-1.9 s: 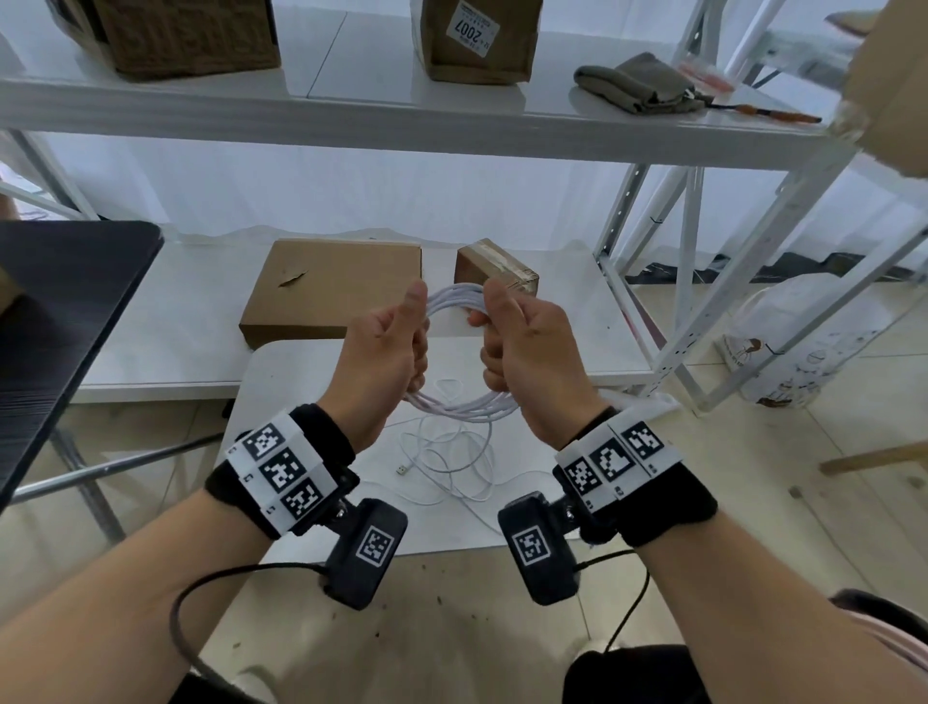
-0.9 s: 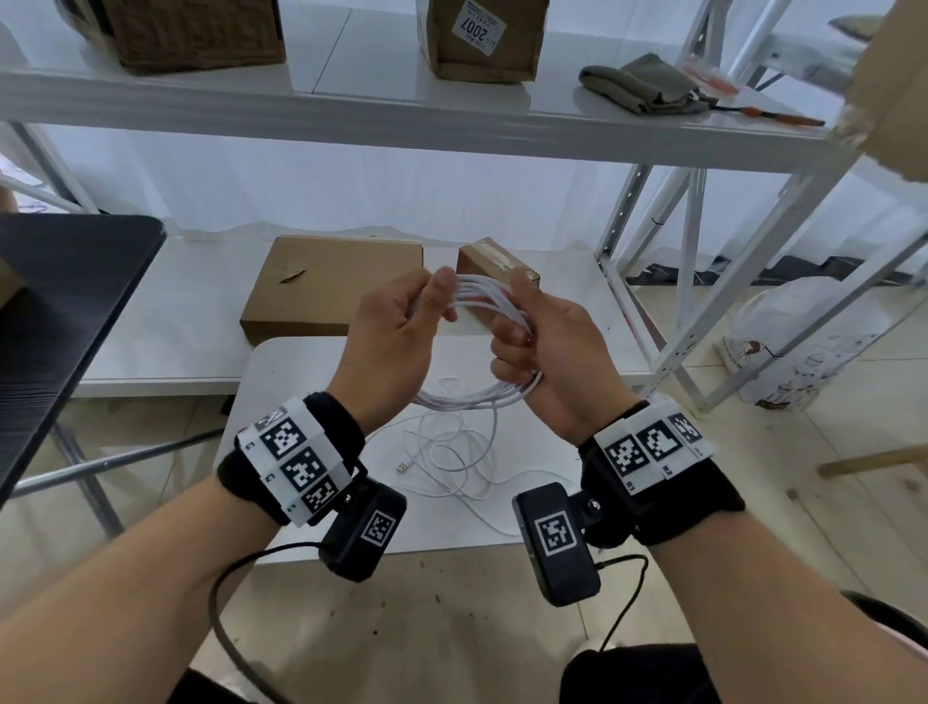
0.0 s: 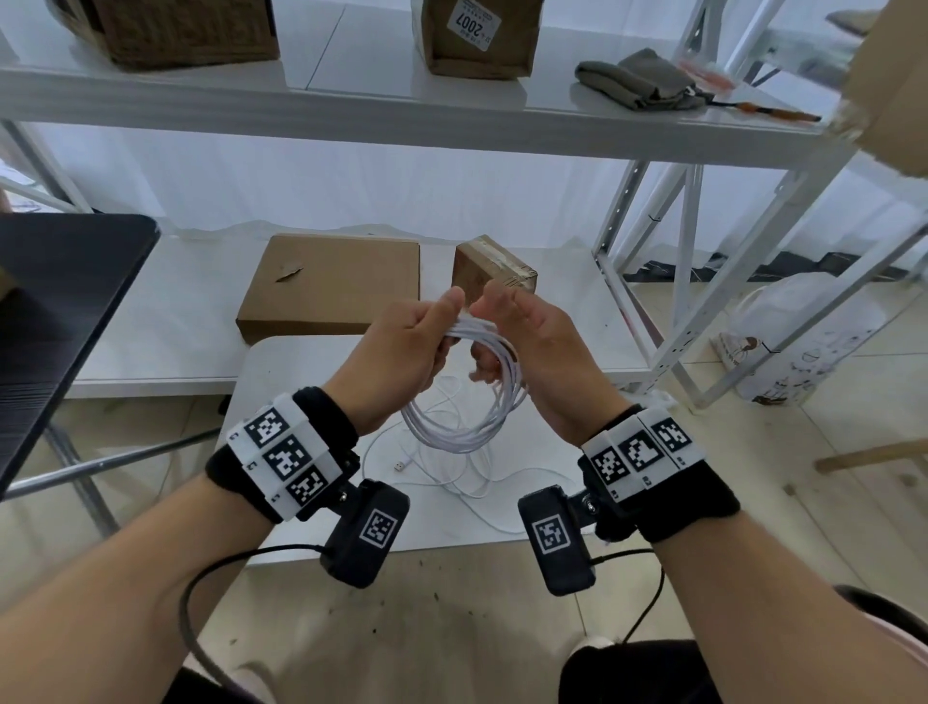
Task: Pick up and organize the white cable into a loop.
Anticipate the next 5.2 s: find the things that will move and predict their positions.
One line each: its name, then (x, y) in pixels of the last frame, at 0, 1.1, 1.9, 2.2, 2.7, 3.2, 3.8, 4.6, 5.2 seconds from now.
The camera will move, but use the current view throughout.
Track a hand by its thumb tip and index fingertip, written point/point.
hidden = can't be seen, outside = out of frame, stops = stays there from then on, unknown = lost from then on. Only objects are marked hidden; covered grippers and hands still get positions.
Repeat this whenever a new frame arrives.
white cable: (458, 437) (460, 385) (450, 449) (448, 441) (446, 416) (465, 391) (454, 442) (453, 421) (456, 426)
left hand: (456, 287)/(442, 346) (404, 251)/(406, 317) (468, 317)/(451, 394) (480, 319)/(454, 396) (454, 280)/(427, 363) (393, 244)/(398, 319) (459, 297)/(451, 356) (429, 291)/(446, 335) (476, 316)/(439, 352)
right hand: (489, 281)/(466, 324) (510, 281)/(493, 311) (443, 372)/(444, 398) (449, 365)/(450, 390) (465, 373)/(472, 366) (507, 276)/(481, 299) (456, 327)/(451, 359) (486, 294)/(466, 336) (480, 298)/(467, 339)

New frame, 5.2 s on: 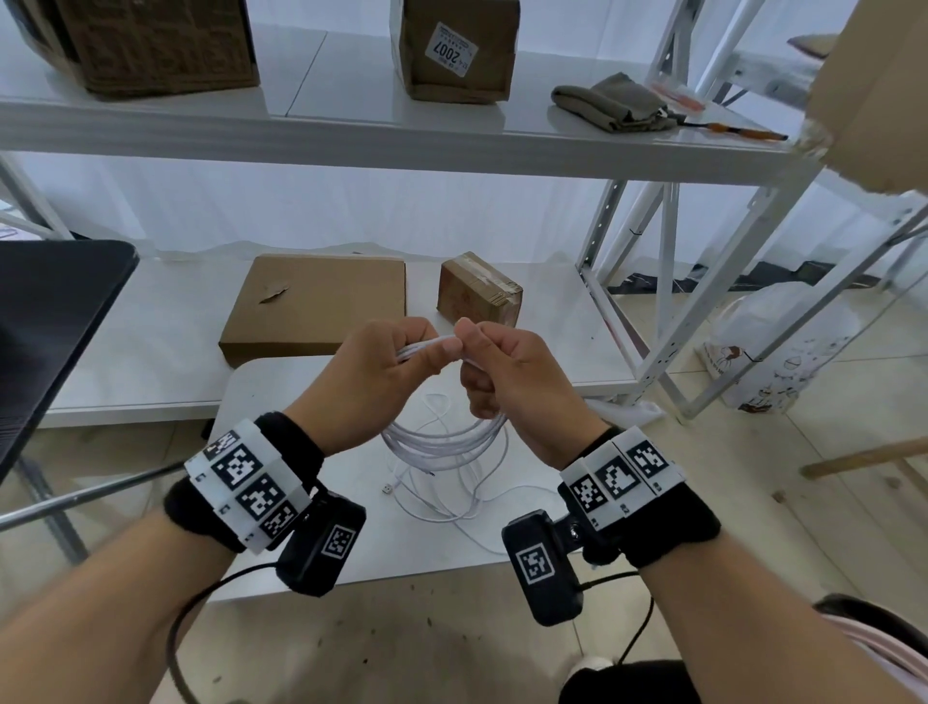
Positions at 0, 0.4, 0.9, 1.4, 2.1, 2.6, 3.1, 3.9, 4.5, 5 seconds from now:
white cable: (441, 450) (435, 412) (427, 402) (415, 395) (439, 429) (447, 449) (445, 452) (450, 445) (453, 446) (442, 429)
left hand: (458, 339)/(422, 375) (395, 281)/(391, 327) (375, 275)/(391, 317) (344, 281)/(358, 322) (386, 291)/(413, 343) (418, 305)/(406, 373) (424, 314)/(433, 384) (443, 336)/(439, 369) (477, 374)/(498, 342) (428, 324)/(441, 328)
right hand: (462, 320)/(450, 362) (474, 319)/(450, 337) (462, 342)/(441, 349) (420, 404)/(427, 319) (486, 311)/(467, 323) (453, 334)/(450, 346) (447, 331)/(453, 363) (469, 312)/(456, 368) (491, 324)/(438, 314) (476, 318)/(444, 377)

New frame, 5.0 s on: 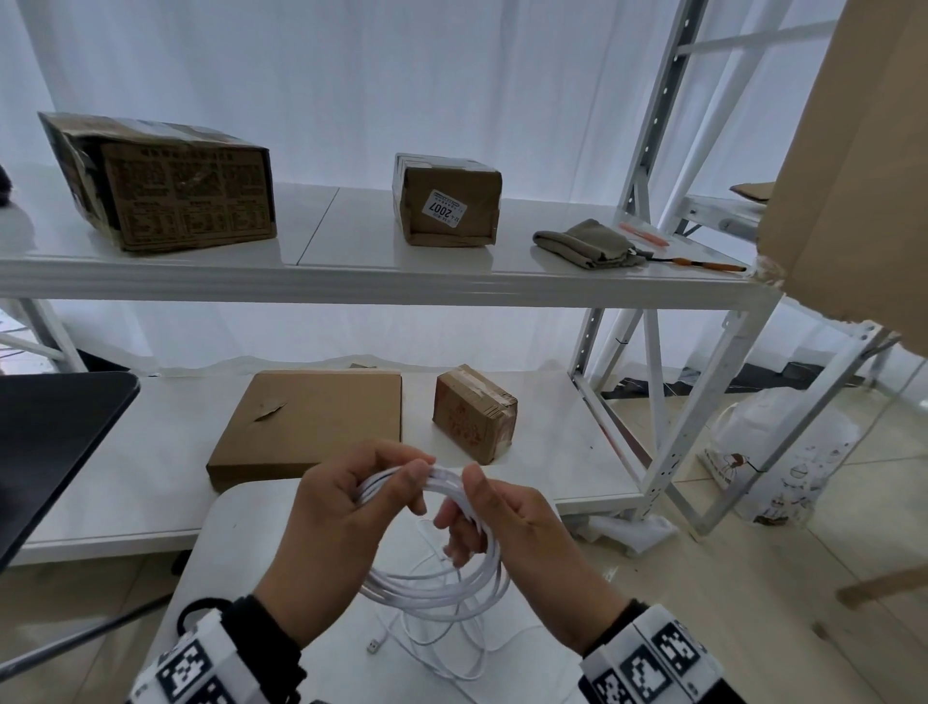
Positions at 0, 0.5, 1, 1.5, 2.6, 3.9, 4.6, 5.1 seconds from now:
white cable: (435, 594) (420, 615) (426, 603) (423, 576) (439, 597) (417, 561) (416, 590) (420, 576)
left hand: (421, 474)/(435, 476) (418, 473)/(416, 487) (428, 480)/(415, 501) (394, 440)/(382, 469) (398, 486)/(416, 500) (352, 415)/(356, 485) (412, 450)/(429, 515) (430, 476)/(412, 527)
right hand: (469, 466)/(438, 526) (446, 486)/(451, 534) (450, 490)/(454, 528) (440, 512)/(454, 517) (486, 442)/(467, 492) (449, 472)/(445, 496) (440, 476)/(457, 486) (430, 484)/(451, 495)

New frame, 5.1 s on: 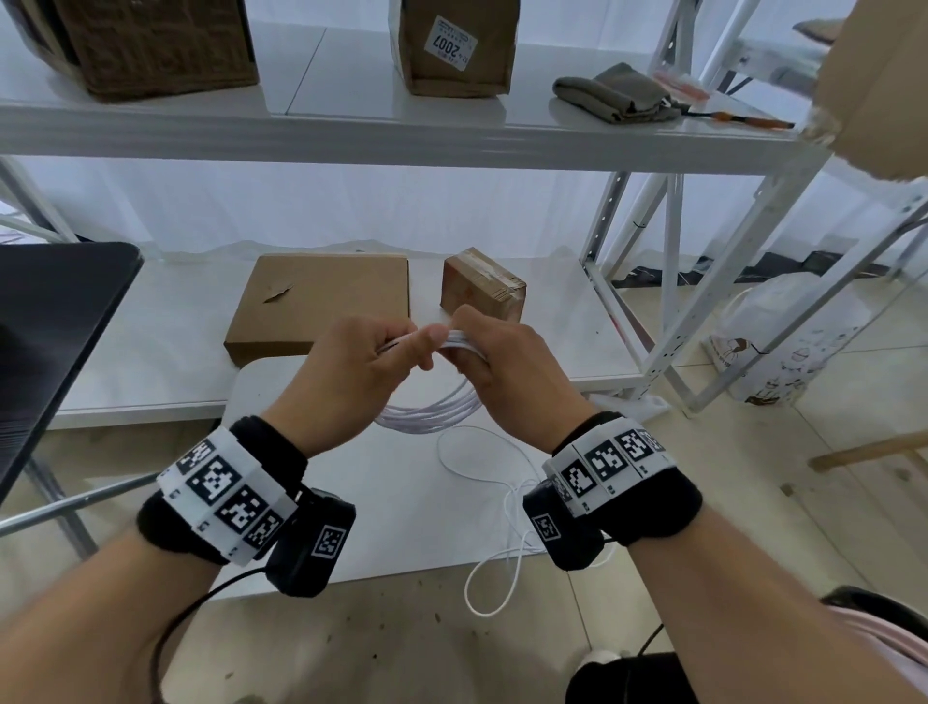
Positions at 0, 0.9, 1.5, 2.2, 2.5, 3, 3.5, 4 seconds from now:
white cable: (432, 417) (432, 386) (428, 380) (439, 379) (442, 393) (445, 403) (430, 399) (436, 399)
left hand: (441, 325)/(424, 375) (399, 265)/(378, 336) (337, 262)/(364, 315) (338, 281)/(383, 326) (351, 268)/(410, 308) (383, 276)/(406, 297) (441, 309)/(419, 336) (448, 297)/(417, 356)
right hand: (440, 338)/(461, 351) (460, 343)/(477, 340) (446, 324)/(452, 277) (457, 330)/(443, 312) (487, 317)/(474, 330) (486, 320)/(485, 337) (449, 342)/(445, 350) (453, 345)/(441, 341)

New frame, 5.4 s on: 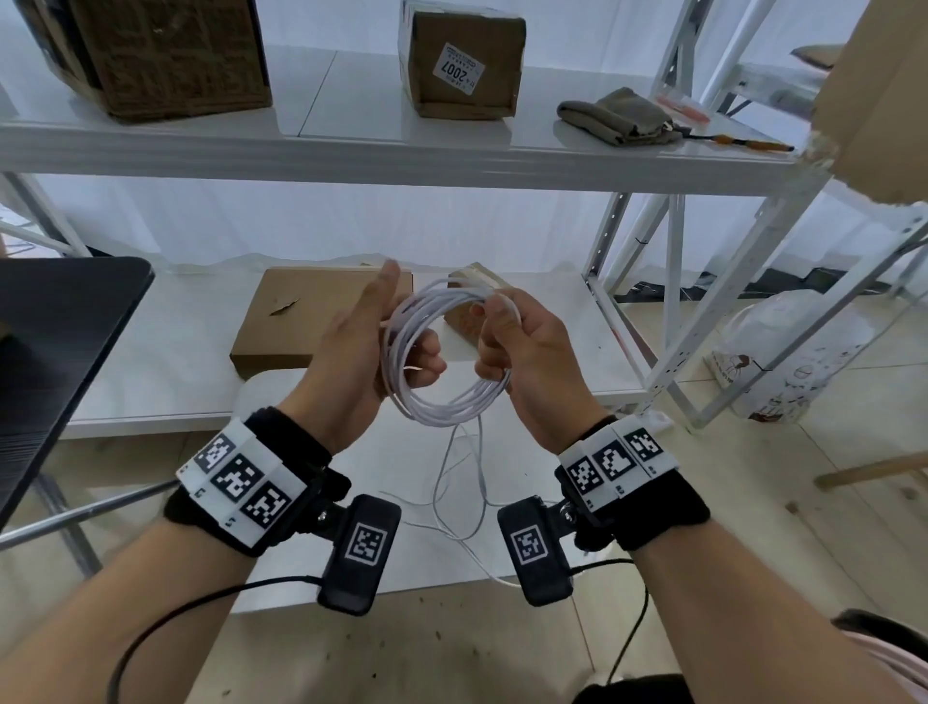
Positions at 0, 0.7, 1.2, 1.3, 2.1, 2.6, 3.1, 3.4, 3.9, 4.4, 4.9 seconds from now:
white cable: (448, 411) (433, 443) (448, 437) (448, 427) (414, 383) (414, 383) (429, 394) (457, 450) (453, 443) (432, 412) (417, 392)
left hand: (396, 267)/(444, 316) (449, 312)/(423, 361) (445, 291)/(417, 354) (431, 276)/(409, 344) (313, 249)/(336, 310) (318, 266)/(338, 327) (403, 300)/(399, 303) (484, 380)/(474, 386) (465, 371)/(464, 388) (408, 325)/(413, 334) (359, 287)/(374, 302)
right hand: (494, 301)/(473, 320) (434, 341)/(437, 344) (456, 350)/(455, 335) (440, 377)/(444, 358) (466, 402)/(481, 397) (478, 368)/(489, 351) (485, 361)/(491, 352) (482, 353)/(479, 345) (521, 296)/(503, 316) (471, 352)/(471, 358) (537, 327)/(525, 337)

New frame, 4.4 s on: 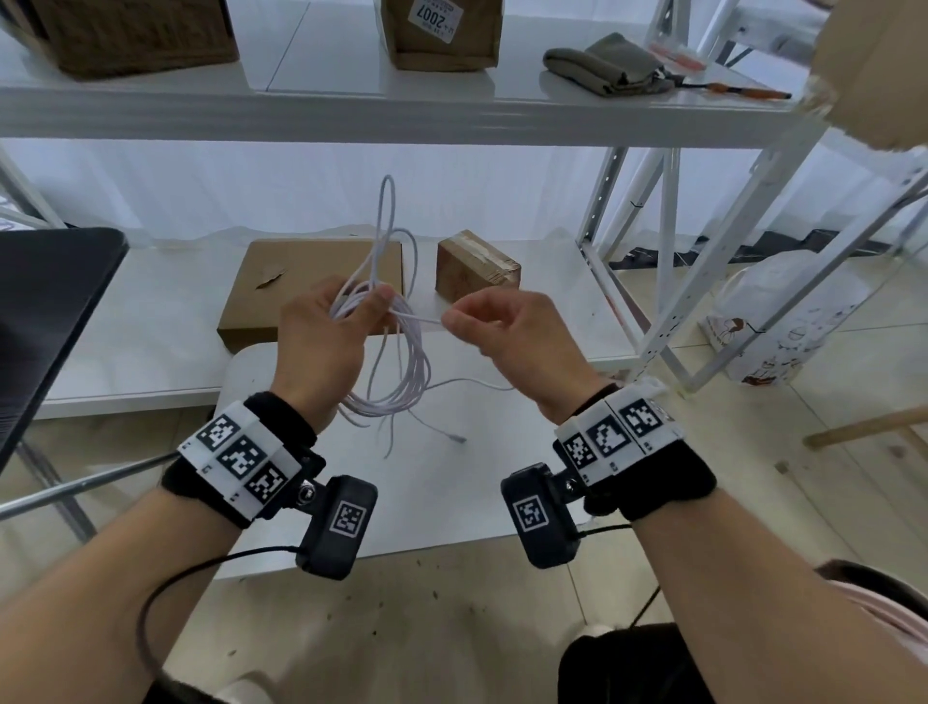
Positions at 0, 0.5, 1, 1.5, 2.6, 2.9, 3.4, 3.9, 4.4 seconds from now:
white cable: (412, 375) (396, 355) (398, 322) (397, 332) (413, 376) (419, 376) (403, 363) (387, 371) (424, 386)
left hand: (384, 286)/(390, 295) (331, 247)/(347, 262) (373, 296)/(388, 264) (403, 330)/(393, 293) (388, 290)/(398, 299) (389, 285)/(402, 292) (344, 269)/(356, 270) (350, 285)/(360, 294) (403, 323)/(412, 336)
right hand: (450, 312)/(451, 319) (519, 286)/(507, 297) (505, 287)/(493, 293) (470, 303)/(460, 309) (473, 373)/(499, 349) (466, 378)/(473, 340) (476, 330)/(466, 332) (513, 277)/(531, 277) (526, 300)/(536, 291)

